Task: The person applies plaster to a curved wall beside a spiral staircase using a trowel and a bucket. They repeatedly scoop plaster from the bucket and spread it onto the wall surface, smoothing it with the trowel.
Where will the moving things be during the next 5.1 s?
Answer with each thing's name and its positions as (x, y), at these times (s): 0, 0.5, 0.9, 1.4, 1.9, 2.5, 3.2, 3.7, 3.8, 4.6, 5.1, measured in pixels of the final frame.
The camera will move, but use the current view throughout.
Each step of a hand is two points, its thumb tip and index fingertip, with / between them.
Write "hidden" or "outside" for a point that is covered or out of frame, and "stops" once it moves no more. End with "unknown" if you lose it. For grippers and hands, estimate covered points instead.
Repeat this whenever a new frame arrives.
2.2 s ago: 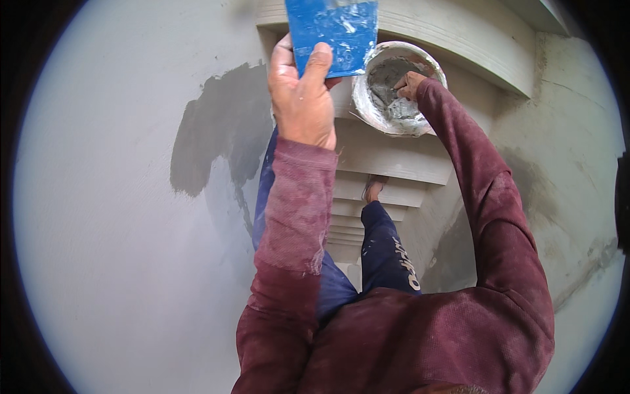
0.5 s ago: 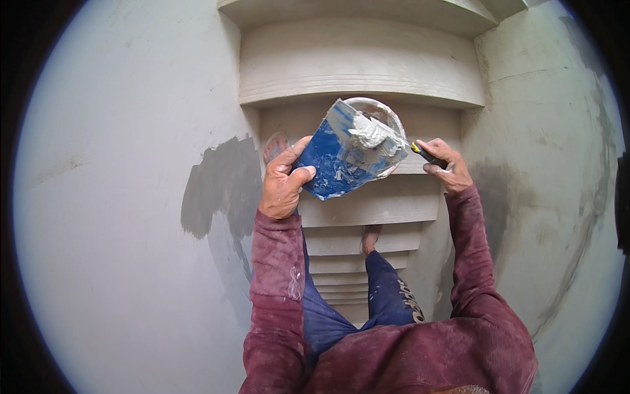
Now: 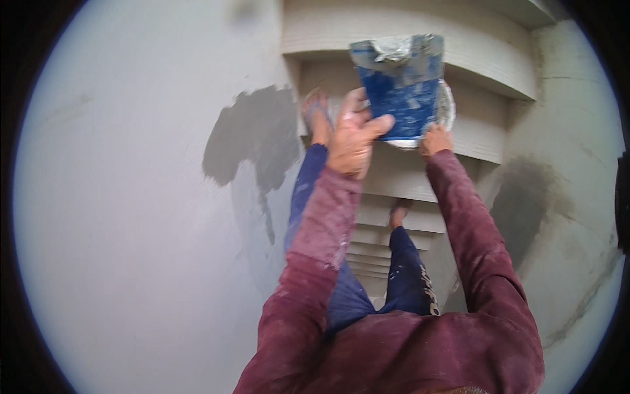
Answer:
wide blue plastering scraper: (399, 87) (402, 176) (369, 186) (321, 114) (306, 96) (297, 112) (297, 186) (316, 109) (314, 94) (317, 108) (301, 124)
putty knife with black and yellow handle: (442, 127) (428, 134) (418, 140) stops
left hand: (392, 121)/(377, 89) (409, 208)/(396, 186) (370, 244)/(359, 235) (363, 273)/(357, 263) (356, 273)/(352, 263) stops
right hand: (420, 148)/(423, 134) (435, 212)/(408, 174) (379, 200)/(369, 184) (325, 117)/(320, 116) (308, 103)/(305, 92) (303, 127)/(295, 111) (307, 197)/(296, 183) (319, 113)/(315, 109) (317, 99)/(314, 94) (320, 114)/(317, 112) (306, 136)/(299, 123)

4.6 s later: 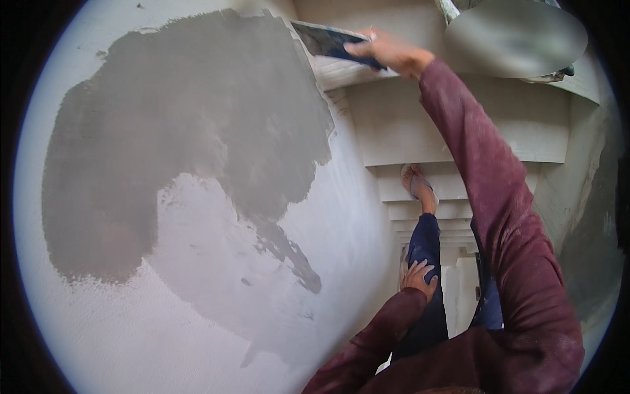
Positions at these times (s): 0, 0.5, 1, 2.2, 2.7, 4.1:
wide blue plastering scraper: (335, 43) (317, 79) (356, 190) (300, 101) (300, 62) (362, 237)
right hand: (342, 51)/(338, 51) (332, 95)/(315, 78) (369, 185)/(348, 172) (312, 128)/(298, 95) (326, 96)/(301, 73) (376, 235)/(357, 224)

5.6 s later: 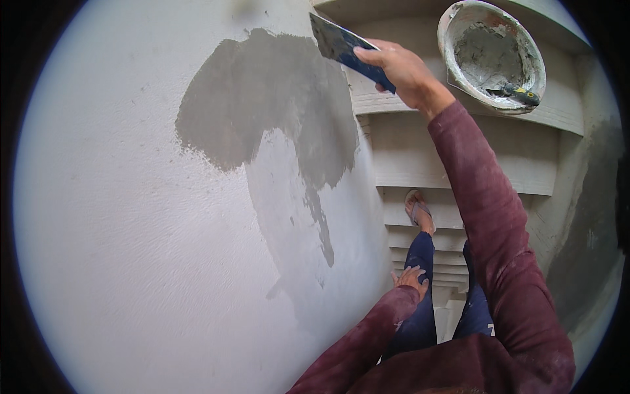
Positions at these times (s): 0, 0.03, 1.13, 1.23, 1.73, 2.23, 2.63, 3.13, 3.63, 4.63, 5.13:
wide blue plastering scraper: (349, 51) (347, 47) (325, 70) (331, 107) (334, 51) (359, 192) (299, 25) (307, 19) (327, 145) (289, 15) (295, 5)
right hand: (359, 53)/(351, 51) (357, 49)/(349, 45) (340, 86)/(321, 68) (349, 123)/(327, 106) (344, 61)/(337, 54) (371, 193)/(355, 178) (304, 43)/(304, 26) (321, 22)/(310, 8) (351, 159)/(322, 135) (298, 31)/(293, 17) (316, 24)/(303, 12)

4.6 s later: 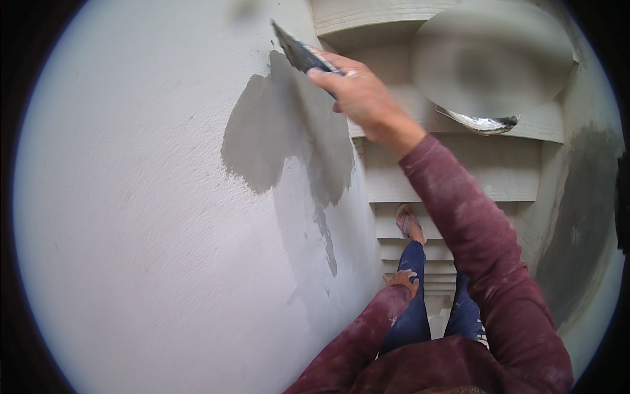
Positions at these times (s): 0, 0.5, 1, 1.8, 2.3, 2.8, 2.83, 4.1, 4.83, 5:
wide blue plastering scraper: (304, 58) (311, 50) (307, 181) (302, 209) (370, 94) (350, 83) (349, 83) (330, 83) (326, 61) (294, 45)
right hand: (314, 75)/(305, 58) (330, 71)/(315, 55) (326, 206)/(304, 178) (325, 234)/(300, 207) (366, 83)/(365, 92) (345, 70)/(344, 80) (345, 70)/(344, 80) (335, 79)/(320, 72) (337, 90)/(323, 61) (311, 65)/(295, 43)

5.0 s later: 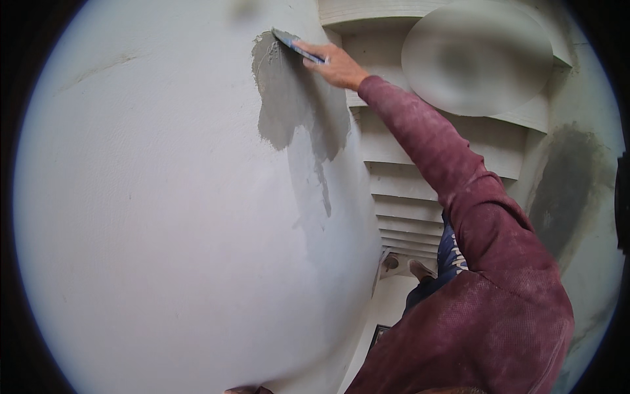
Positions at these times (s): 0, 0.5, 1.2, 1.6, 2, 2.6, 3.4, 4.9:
wide blue plastering scraper: (296, 46) (309, 57) (326, 110) (329, 127) (295, 44) (288, 112) (273, 44) (321, 136)
right hand: (309, 62)/(297, 44) (315, 74)/(308, 53) (338, 116)/(319, 106) (338, 124)/(322, 112) (305, 58)/(296, 44) (305, 125)/(282, 110) (289, 65)/(271, 43) (329, 145)/(310, 128)

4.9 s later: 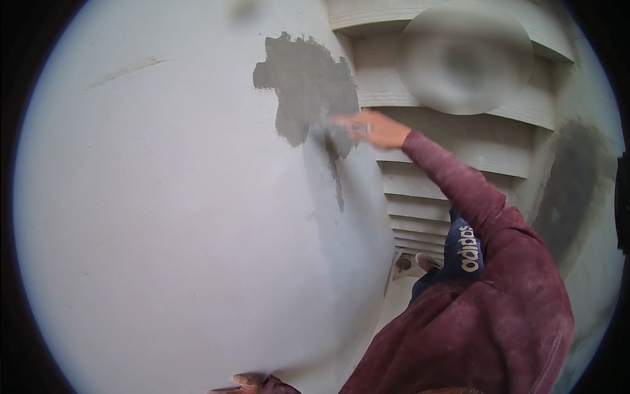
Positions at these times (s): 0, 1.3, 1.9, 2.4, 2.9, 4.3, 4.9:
wide blue plastering scraper: (343, 128) (347, 94) (357, 106) (358, 103) (353, 77) (377, 112) (373, 110)
right hand: (350, 137)/(332, 120) (352, 103)/(345, 90) (367, 115)/(354, 105) (367, 112)/(354, 101) (361, 88)/(348, 75) (381, 123)/(376, 112) (375, 119)/(371, 110)

